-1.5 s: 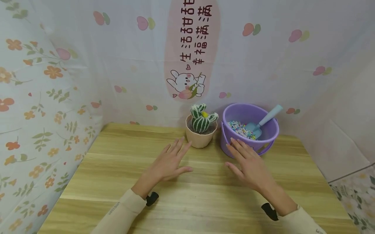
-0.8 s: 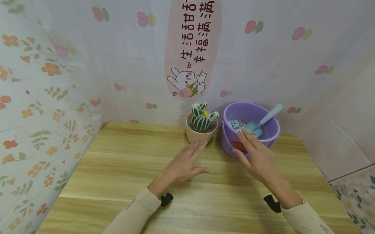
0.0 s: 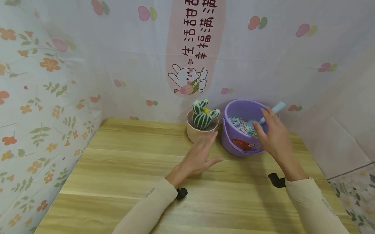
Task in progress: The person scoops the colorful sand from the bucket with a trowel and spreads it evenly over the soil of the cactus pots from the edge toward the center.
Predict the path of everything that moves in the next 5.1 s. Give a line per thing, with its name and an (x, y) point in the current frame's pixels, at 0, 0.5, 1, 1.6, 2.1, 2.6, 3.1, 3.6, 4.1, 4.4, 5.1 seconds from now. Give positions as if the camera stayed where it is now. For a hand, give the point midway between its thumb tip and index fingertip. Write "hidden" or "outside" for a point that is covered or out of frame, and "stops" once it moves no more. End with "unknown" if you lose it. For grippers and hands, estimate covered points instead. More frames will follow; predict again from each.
light blue toy trowel: (262, 120) (262, 120) (262, 120) (262, 120) (263, 119) (262, 118) (261, 117) (259, 116) (258, 116) (256, 117) (255, 118)
left hand: (221, 146) (228, 139) (229, 137) (233, 135) (234, 133) (234, 130) (237, 130) stops
right hand: (260, 115) (279, 102) (287, 100) (291, 99) (283, 98) (277, 98) (272, 100) (270, 99) (267, 99) (264, 101) (263, 100)

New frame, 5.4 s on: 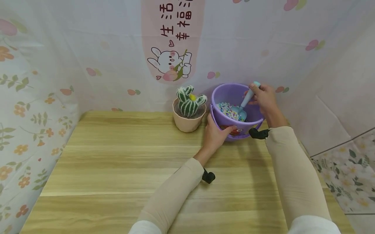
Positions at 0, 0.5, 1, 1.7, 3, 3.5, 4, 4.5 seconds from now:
light blue toy trowel: (243, 105) (244, 105) (244, 105) (244, 105) (246, 103) (251, 101) (254, 100) (255, 99)
right hand: (252, 85) (253, 86) (254, 85) (256, 84) (278, 85) (276, 84) (280, 84) (282, 84)

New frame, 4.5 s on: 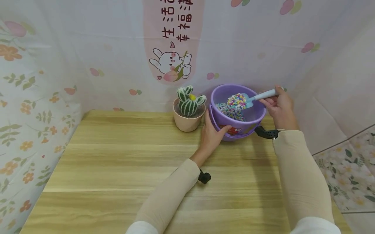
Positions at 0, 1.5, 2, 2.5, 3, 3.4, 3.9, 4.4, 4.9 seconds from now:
light blue toy trowel: (253, 99) (253, 99) (250, 100) (249, 100) (245, 101) (242, 102) (241, 104) (237, 108) (232, 111)
cactus in a beige pot: (189, 112) (189, 112) (189, 111) (189, 111) (189, 111) (189, 111) (188, 113) (185, 119) (182, 123)
left hand: (220, 116) (199, 112) (188, 110) (186, 110) (187, 109) (189, 108) (186, 111) (183, 117) (179, 122)
right hand: (279, 84) (281, 86) (279, 88) (279, 87) (275, 89) (273, 90) (272, 92) (267, 96) (260, 98)

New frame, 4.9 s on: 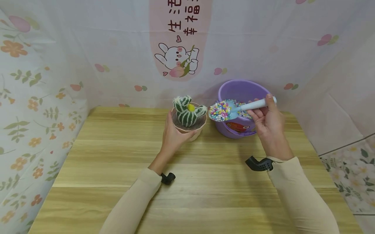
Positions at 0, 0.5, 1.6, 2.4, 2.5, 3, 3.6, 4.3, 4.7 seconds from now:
light blue toy trowel: (240, 108) (236, 111) (232, 119) (231, 124) (230, 124) (225, 123) (223, 123) (224, 122) (223, 120)
cactus in a beige pot: (189, 121) (186, 124) (184, 127) stops
left hand: (186, 119) (183, 123) (180, 126) stops
right hand: (271, 95) (265, 99) (261, 107) (261, 114) (260, 114) (254, 114) (251, 114) (251, 111) (251, 108)

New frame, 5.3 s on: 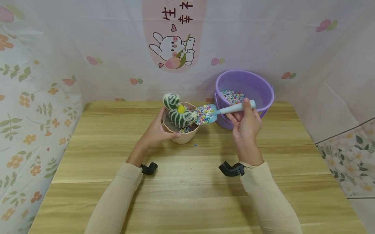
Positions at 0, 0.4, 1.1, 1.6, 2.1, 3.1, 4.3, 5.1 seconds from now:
light blue toy trowel: (220, 112) (219, 111) (219, 110) (219, 111) (220, 110) (221, 106) (220, 105) (219, 104)
right hand: (247, 98) (246, 97) (246, 96) (246, 96) (247, 95) (248, 91) (245, 89) (244, 88)

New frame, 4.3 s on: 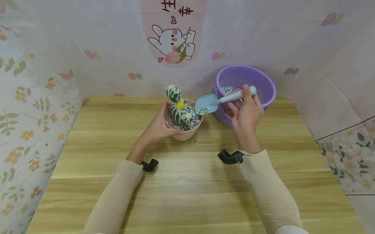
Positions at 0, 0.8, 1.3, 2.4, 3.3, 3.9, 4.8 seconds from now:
light blue toy trowel: (220, 101) (220, 100) (219, 99) (217, 98) (216, 97) (213, 96) (224, 89)
right hand: (247, 85) (246, 84) (244, 82) (241, 81) (239, 80) (233, 79) (250, 72)

